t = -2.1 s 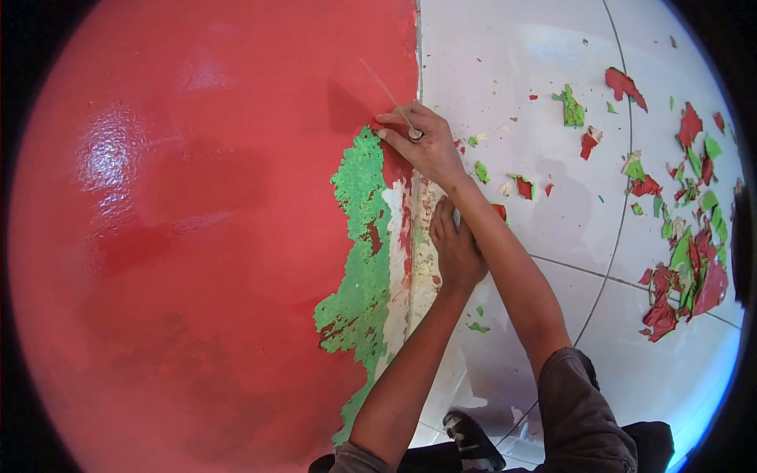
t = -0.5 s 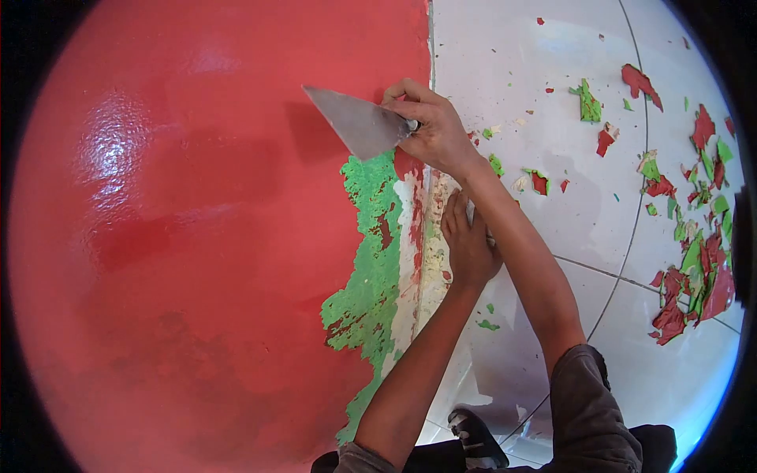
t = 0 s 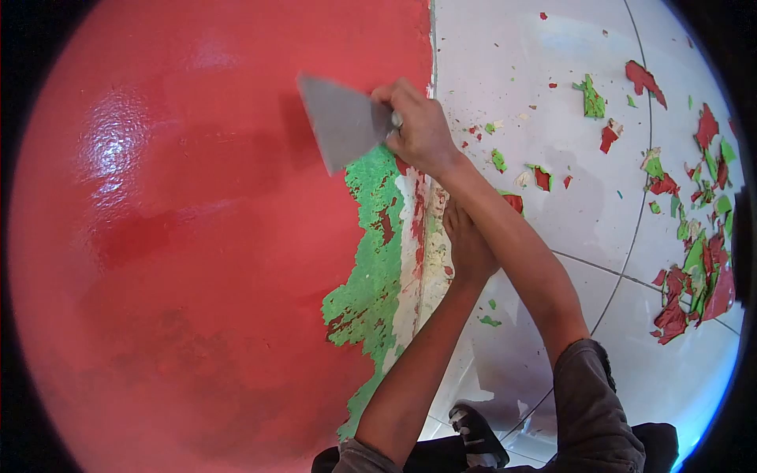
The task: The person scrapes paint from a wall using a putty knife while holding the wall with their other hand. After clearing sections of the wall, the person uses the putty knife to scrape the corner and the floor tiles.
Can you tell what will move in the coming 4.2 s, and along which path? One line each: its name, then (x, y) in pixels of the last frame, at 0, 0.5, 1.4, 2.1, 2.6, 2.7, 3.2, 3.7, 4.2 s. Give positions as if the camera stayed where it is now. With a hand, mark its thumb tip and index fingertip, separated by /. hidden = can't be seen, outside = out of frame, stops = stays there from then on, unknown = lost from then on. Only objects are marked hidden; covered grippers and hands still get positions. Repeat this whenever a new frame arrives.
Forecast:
metal putty knife with pale handle: (367, 122) (619, 98) (404, 71) (504, 82) (383, 71) (377, 72) (385, 88) (401, 100) (369, 81)
right hand: (388, 111)/(382, 94) (571, 68)/(565, 74) (367, 98)/(379, 110) (464, 78)/(458, 92) (358, 105)/(372, 110) (356, 112)/(365, 119) (364, 121)/(374, 123) (375, 128)/(375, 136) (349, 113)/(359, 125)

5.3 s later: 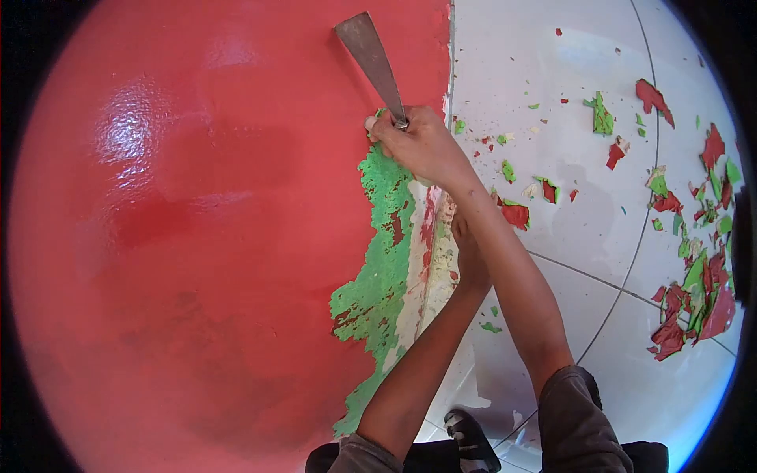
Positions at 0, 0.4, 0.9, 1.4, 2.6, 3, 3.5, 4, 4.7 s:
metal putty knife with pale handle: (390, 95) (389, 89) (407, 87) (403, 85) (422, 92) (414, 98) (465, 146) (403, 116) (393, 111)
right hand: (363, 122)/(380, 144) (370, 118)/(382, 133) (376, 117)/(381, 133) (369, 106)/(375, 128) (378, 106)/(380, 133) (365, 127)/(381, 133) (405, 170)/(405, 171) (363, 142)/(371, 141) (364, 143)/(371, 143)

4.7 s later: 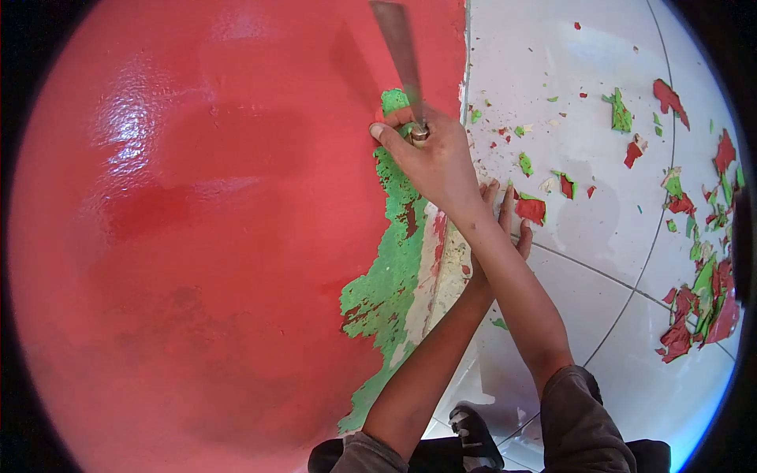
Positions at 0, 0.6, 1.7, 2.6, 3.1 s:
metal putty knife with pale handle: (412, 95) (421, 84) (601, 93) (482, 120) (483, 137)
right hand: (381, 128)/(388, 128) (390, 118)/(392, 127) (594, 102)/(597, 78) (467, 133)/(464, 129) (468, 146)/(466, 134)

